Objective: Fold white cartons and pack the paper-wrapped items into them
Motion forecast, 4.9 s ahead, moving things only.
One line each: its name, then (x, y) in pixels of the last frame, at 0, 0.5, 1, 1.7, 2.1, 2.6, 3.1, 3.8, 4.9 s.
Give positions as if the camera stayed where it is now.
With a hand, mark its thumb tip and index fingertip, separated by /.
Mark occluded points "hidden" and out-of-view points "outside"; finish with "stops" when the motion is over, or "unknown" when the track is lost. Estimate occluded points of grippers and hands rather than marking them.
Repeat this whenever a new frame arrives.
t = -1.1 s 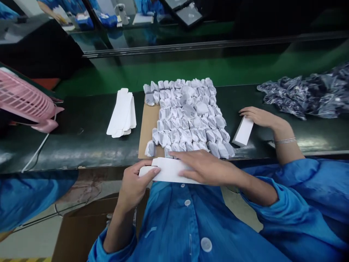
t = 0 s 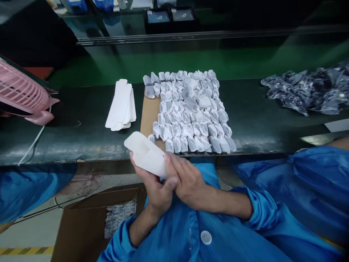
white carton: (149, 156) (161, 170) (160, 170) (159, 170) (134, 173) (139, 176) (160, 175) (167, 172) (165, 166)
paper-wrapped item: (152, 139) (152, 139) (152, 139) (152, 139) (152, 139) (147, 145) (171, 116) (186, 160) (174, 149)
left hand: (169, 175)/(132, 150) (171, 168)/(159, 154) (171, 167)/(153, 152) (169, 169)/(152, 143) (143, 168)/(124, 157) (137, 184)/(131, 169) (163, 185)/(158, 168) (170, 180)/(184, 173) (168, 165)/(180, 158)
right hand: (171, 175)/(166, 152) (172, 144)/(166, 146) (159, 157)/(158, 153) (163, 165)/(155, 162) (145, 189)/(140, 161) (144, 154)/(140, 154) (168, 129)/(161, 113) (192, 160)/(184, 156) (174, 153)/(173, 144)

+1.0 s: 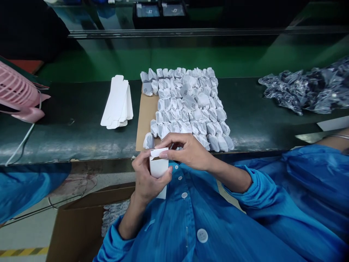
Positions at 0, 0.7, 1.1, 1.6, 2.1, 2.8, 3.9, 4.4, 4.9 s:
white carton: (159, 169) (158, 169) (132, 172) (137, 175) (158, 174) (166, 170) (163, 164) (155, 168) (183, 154)
paper-wrapped item: (148, 141) (148, 141) (148, 141) (144, 143) (167, 114) (186, 158) (170, 148) hidden hidden
left hand: (170, 166)/(151, 150) (167, 167)/(151, 141) (141, 166)/(121, 156) (135, 183)/(128, 168) (161, 184)/(157, 167) (168, 178)/(183, 172) (166, 164)/(179, 157) (176, 164)/(184, 158) (116, 105)/(108, 104)
right hand: (158, 156)/(156, 151) (162, 164)/(154, 161) (143, 188)/(138, 160) (142, 153)/(138, 153) (167, 127)/(160, 111) (191, 159)/(183, 155) (173, 152)/(172, 142) (169, 162)/(173, 167) unknown

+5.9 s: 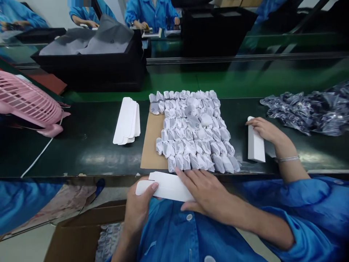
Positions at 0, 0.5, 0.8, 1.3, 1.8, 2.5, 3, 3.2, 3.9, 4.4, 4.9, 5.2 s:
white carton: (170, 186) (180, 186) (180, 183) (161, 169) (164, 182) (172, 184) (174, 183) (172, 184) (166, 181) (165, 190) (172, 187) (171, 193)
paper-wrapped item: (193, 122) (193, 122) (193, 122) (193, 122) (193, 122) (193, 122) (193, 122) (193, 122) (193, 122) (192, 133) (188, 178) (190, 193)
left hand: (156, 181)/(156, 182) (164, 183)/(164, 179) (158, 179)/(160, 177) (175, 187)/(141, 156) (174, 181)/(166, 166) (181, 183)/(160, 157) (179, 186)/(172, 160) (177, 183)/(170, 158) (167, 187)/(167, 170) (171, 193)/(163, 168) (171, 196)/(186, 195) (171, 201)/(188, 200)
right hand: (182, 194)/(176, 170) (190, 192)/(182, 172) (190, 186)/(182, 170) (181, 182)/(179, 162) (183, 161)/(174, 161) (176, 174)/(171, 173) (178, 182)/(173, 176) (176, 181)/(170, 177) (178, 153)/(177, 149) (196, 138)/(192, 127) (200, 182)/(192, 180) (201, 188)/(189, 192)

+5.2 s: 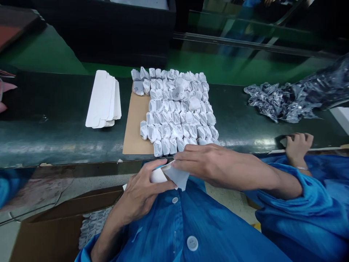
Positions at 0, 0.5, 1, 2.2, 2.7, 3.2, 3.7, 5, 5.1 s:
white carton: (157, 177) (150, 170) (235, 110) (239, 122) stops
white carton: (101, 99) (101, 99) (101, 99) (165, 167) (167, 167) (166, 169) (166, 162) (151, 168) (151, 168)
paper-wrapped item: (177, 175) (158, 157) hidden hidden hidden hidden hidden hidden hidden
left hand: (157, 184)/(174, 182) (150, 175)/(170, 165) (103, 103)/(79, 85) (145, 164)/(147, 158) (152, 166)/(152, 163) (151, 168)/(152, 166) (134, 165)/(132, 155) (161, 165)/(148, 150) (162, 166)/(140, 146)
right hand: (188, 169)/(176, 174) (173, 168)/(157, 161) (245, 94)/(238, 79) (169, 178)/(165, 152) (176, 170)/(169, 156) (175, 172)/(169, 157) (180, 163)/(180, 150) (151, 157)/(152, 152) (151, 157)/(151, 153)

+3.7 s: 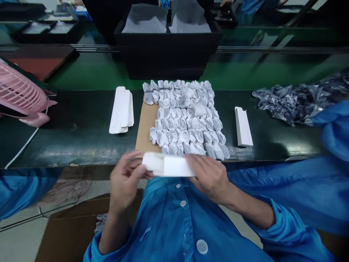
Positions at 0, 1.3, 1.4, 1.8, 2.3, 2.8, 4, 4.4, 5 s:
white carton: (173, 166) (159, 172) (159, 172) (156, 172) (137, 183) (145, 182) (156, 170) (156, 175) (162, 183)
paper-wrapped item: (165, 150) (165, 150) (165, 150) (165, 150) (165, 150) (165, 150) (164, 149) (161, 163) (169, 172)
left hand: (144, 166)/(142, 157) (168, 168)/(156, 153) (169, 169)/(149, 149) (163, 170)/(151, 146) (143, 176)/(131, 164) (146, 190)/(142, 172) (160, 177)/(167, 176) (163, 185)/(170, 181) (168, 194)/(177, 192)
right hand: (186, 166)/(185, 153) (159, 158)/(159, 154) (158, 159)/(159, 155) (157, 167)/(153, 165) (141, 189)/(137, 173) (154, 176)/(152, 170) (169, 153)/(165, 134) (171, 169)/(164, 166) (173, 187)/(170, 179)

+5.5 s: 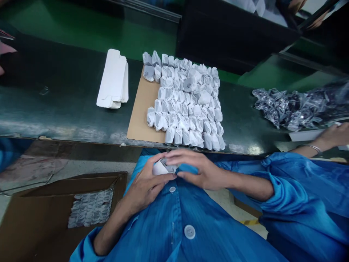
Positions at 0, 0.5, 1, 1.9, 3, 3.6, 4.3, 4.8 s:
white carton: (159, 169) (149, 161) (171, 101) (241, 126) (263, 120) (263, 120) hidden hidden
white carton: (111, 79) (111, 79) (111, 79) (109, 81) (173, 140) (167, 118) (161, 147) (156, 153)
left hand: (164, 179)/(176, 176) (168, 158)/(178, 154) (221, 88)/(245, 63) (107, 74)/(105, 78) (155, 139)/(156, 131) (163, 148)/(141, 115) (168, 146)/(162, 129) (167, 152)/(164, 138)
right hand: (178, 172)/(167, 165) (176, 153)/(165, 135) (219, 88)/(221, 74) (248, 108)/(245, 105) (177, 151)/(172, 125) (181, 136)/(189, 112) (171, 143)/(166, 134) (181, 129)/(176, 131)

